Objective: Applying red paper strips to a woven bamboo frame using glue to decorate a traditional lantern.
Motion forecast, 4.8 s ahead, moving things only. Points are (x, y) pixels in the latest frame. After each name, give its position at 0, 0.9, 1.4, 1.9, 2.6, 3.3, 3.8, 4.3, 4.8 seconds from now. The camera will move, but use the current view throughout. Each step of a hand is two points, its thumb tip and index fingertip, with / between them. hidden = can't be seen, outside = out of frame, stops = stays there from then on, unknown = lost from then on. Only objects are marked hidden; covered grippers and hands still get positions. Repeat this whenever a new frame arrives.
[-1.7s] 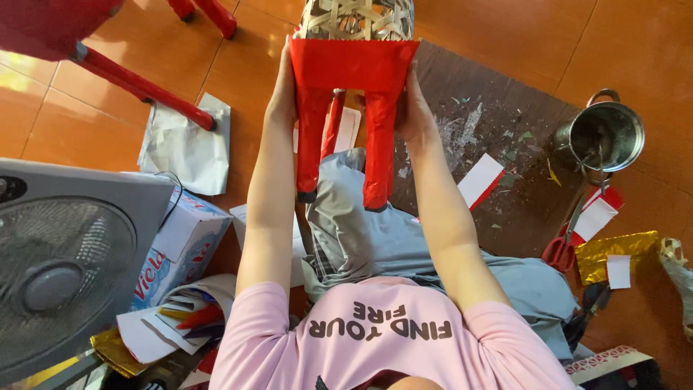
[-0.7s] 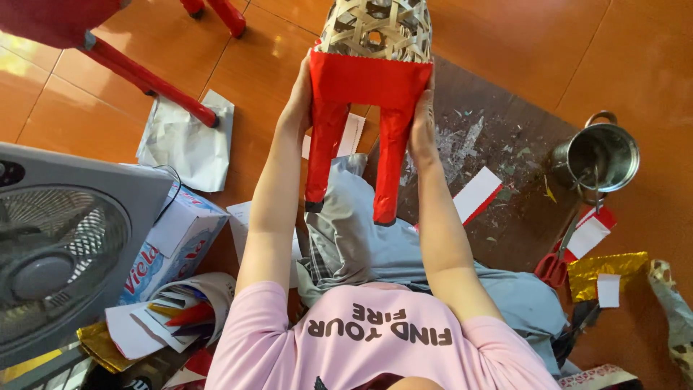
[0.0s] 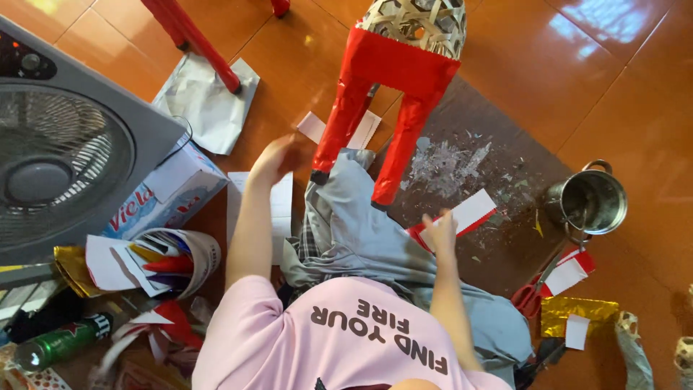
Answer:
red paper strip with white back: (463, 216) (441, 197) (437, 201) (432, 201) (435, 196) (428, 187) stops
thin glue brush: (585, 225) (585, 225) (633, 223) (620, 226) (590, 214) (459, 184) (439, 192) (433, 230) (455, 169)
left hand: (295, 135)/(308, 141) (412, 217)/(419, 218) (416, 217)/(419, 210) (404, 216)/(411, 205) (408, 211)/(412, 201) (412, 210)/(410, 200) (407, 214)/(414, 214) (408, 210)/(415, 213) (406, 207)/(413, 210)
right hand: (424, 216)/(442, 210) (412, 242)/(417, 229) (587, 215)/(595, 221) (603, 240)/(600, 245) (556, 227)/(549, 222) (452, 221)/(455, 208) (437, 235)/(436, 220) (427, 278)/(429, 262) (441, 209)/(445, 193)

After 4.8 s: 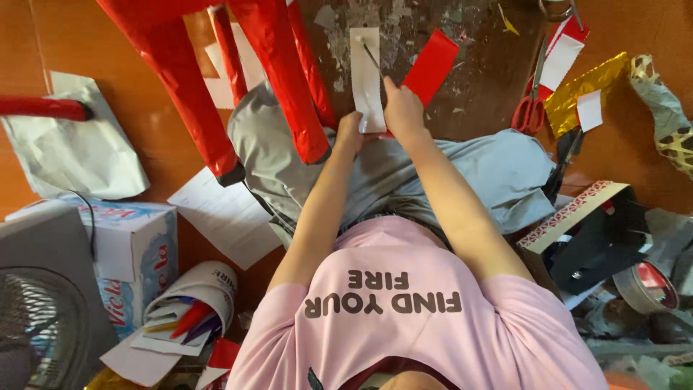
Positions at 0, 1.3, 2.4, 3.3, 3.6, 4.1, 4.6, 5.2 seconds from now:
woven bamboo horse frame with red legs: (206, 11) (206, 11) (206, 11) (206, 11) outside outside outside outside
red paper strip with white back: (367, 80) (359, 79) (334, 143) (123, 15) outside outside outside outside
thin glue brush: (374, 61) (529, 3) (517, 28) stops
left hand: (362, 112)/(371, 108) (357, 104)/(368, 99) (324, 131)/(327, 120) outside outside outside (33, 4)/outside outside
right hand: (394, 98)/(388, 75) (541, 16)/(520, 14) (342, 159)/(340, 155) outside outside outside outside outside

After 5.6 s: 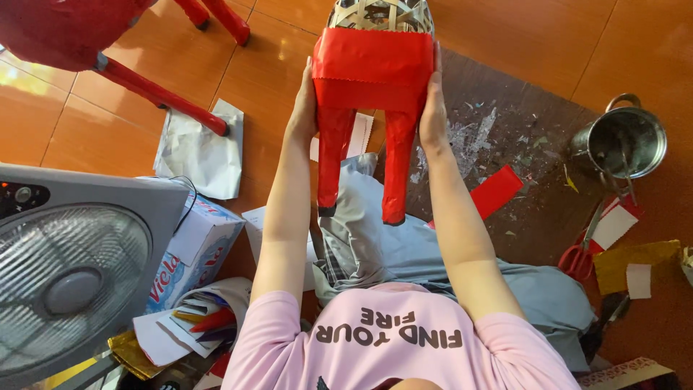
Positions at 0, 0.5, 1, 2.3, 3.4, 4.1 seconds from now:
woven bamboo horse frame with red legs: (374, 71) (373, 72) (377, 74) (373, 74) (355, 71) (355, 71)
red paper strip with white back: (375, 55) (373, 55) (378, 59) (373, 57) hidden (333, 51)
stack of red and white paper strips: (486, 196) (486, 196) (486, 196) (486, 196) (469, 188) (475, 191)
left hand: (306, 61)/(337, 60) (299, 70)/(301, 45) (315, 72)/(314, 48) (306, 71)/(320, 50) (238, 154)/(263, 146) (442, 208)/(429, 203)
right hand: (438, 74)/(439, 40) (439, 79)/(444, 38) (445, 68)/(441, 38) (437, 80)/(437, 42) (448, 213)/(454, 205) (454, 231)/(457, 208)

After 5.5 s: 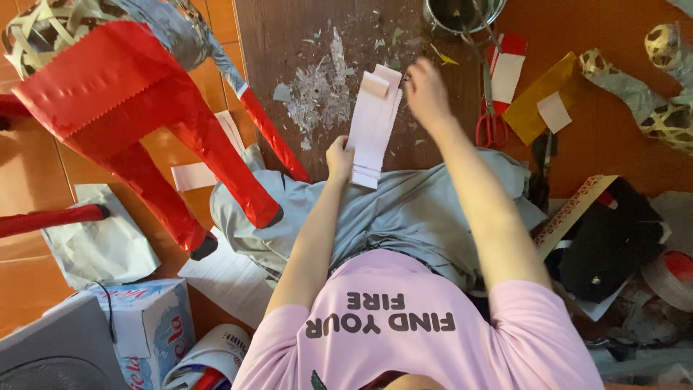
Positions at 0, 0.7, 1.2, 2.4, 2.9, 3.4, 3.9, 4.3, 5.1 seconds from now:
red paper strip with white back: (368, 119) (331, 123) (327, 127) (334, 129) (334, 131) (334, 134) (333, 130) (329, 154) (325, 149)
stack of red and white paper strips: (379, 130) (363, 117) stops
thin glue brush: (485, 27) (430, 26) (389, 45) (353, 173) (351, 180) (336, 108) (394, 70) (446, 35) (446, 35)
left hand: (352, 146)/(349, 136) (331, 144)/(334, 137) (330, 147)/(334, 141) (339, 151)/(349, 148) (341, 155)/(350, 152) (340, 155)/(348, 151) (337, 157)/(346, 152) (333, 177)/(340, 170) (328, 147)/(338, 143)
right hand: (407, 81)/(408, 68) (433, 64)/(428, 61) (418, 69)/(407, 71) (392, 191)/(381, 180) (393, 200)/(381, 188) (365, 127)/(356, 116) (470, 18)/(469, 26) (401, 56)/(402, 20) (331, 181)/(318, 179)

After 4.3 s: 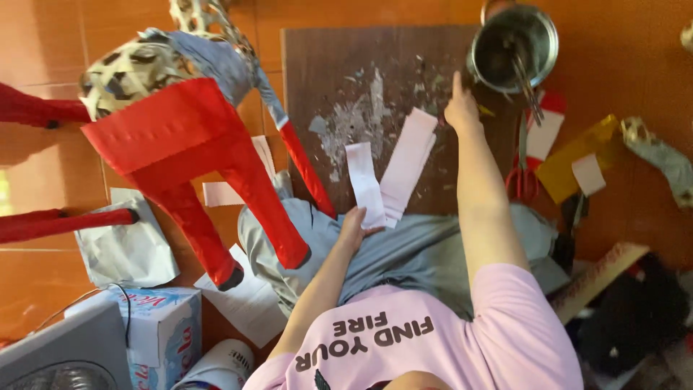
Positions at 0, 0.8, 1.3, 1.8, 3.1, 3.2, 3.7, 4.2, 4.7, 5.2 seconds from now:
woven bamboo horse frame with red legs: (168, 121) (168, 121) (168, 121) (168, 107) (166, 161) (166, 161) (189, 100) (194, 100) (212, 91) (208, 83)
red paper strip with white back: (365, 184) (362, 193) (361, 229) (352, 239) (199, 192) (164, 147) (160, 70) (164, 79) (178, 76) (167, 76)
left hand: (365, 208)/(373, 201) (368, 181)/(378, 177) (265, 205)/(228, 191) (275, 207)/(260, 191) (122, 216)/(126, 210) (75, 184)/(86, 178) (114, 106)/(89, 71) (123, 114)/(106, 88) (143, 105)/(134, 86) (131, 118)/(139, 84)
right hand: (451, 101)/(459, 68) (372, 221)/(360, 218) (380, 216)/(380, 212) (365, 229)/(362, 225) (309, 153)/(304, 150) (275, 94)/(270, 89) (235, 24)/outside (239, 42)/(217, 24) (252, 49)/(235, 27) (253, 49)/(235, 17)

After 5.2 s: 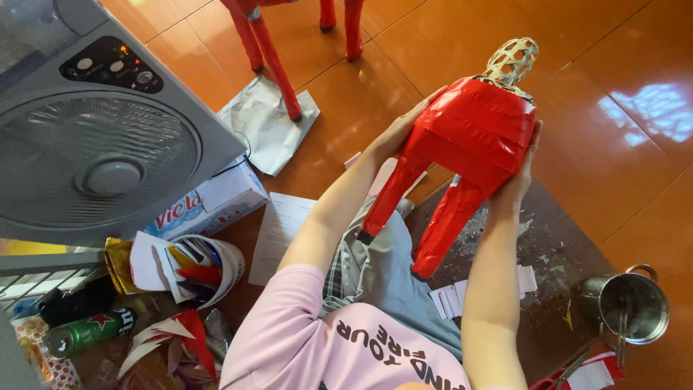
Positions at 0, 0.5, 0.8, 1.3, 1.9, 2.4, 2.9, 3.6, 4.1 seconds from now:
woven bamboo horse frame with red legs: (476, 128) (473, 131) (479, 135) (479, 126) (537, 199) (554, 244) (544, 232) (594, 204) (594, 204)
thin glue brush: (623, 336) (623, 336) (623, 336) (623, 336) (623, 336) (623, 336) (623, 336) (623, 336) (639, 310)
left hand: (426, 100)/(444, 90) (426, 102)/(442, 91) (432, 106)/(447, 95) (381, 187)/(386, 168) (426, 218)/(435, 193) (491, 219)/(507, 197) (440, 217)/(452, 200) (432, 251)/(432, 261) (431, 271)/(439, 270)
right hand: (535, 144)/(539, 120) (545, 141)/(527, 116) (536, 145)/(537, 122) (448, 224)/(447, 200) (462, 250)/(492, 228) (475, 266)/(462, 253) (462, 247)/(476, 235) (402, 277)/(424, 263) (589, 303)/(594, 302)

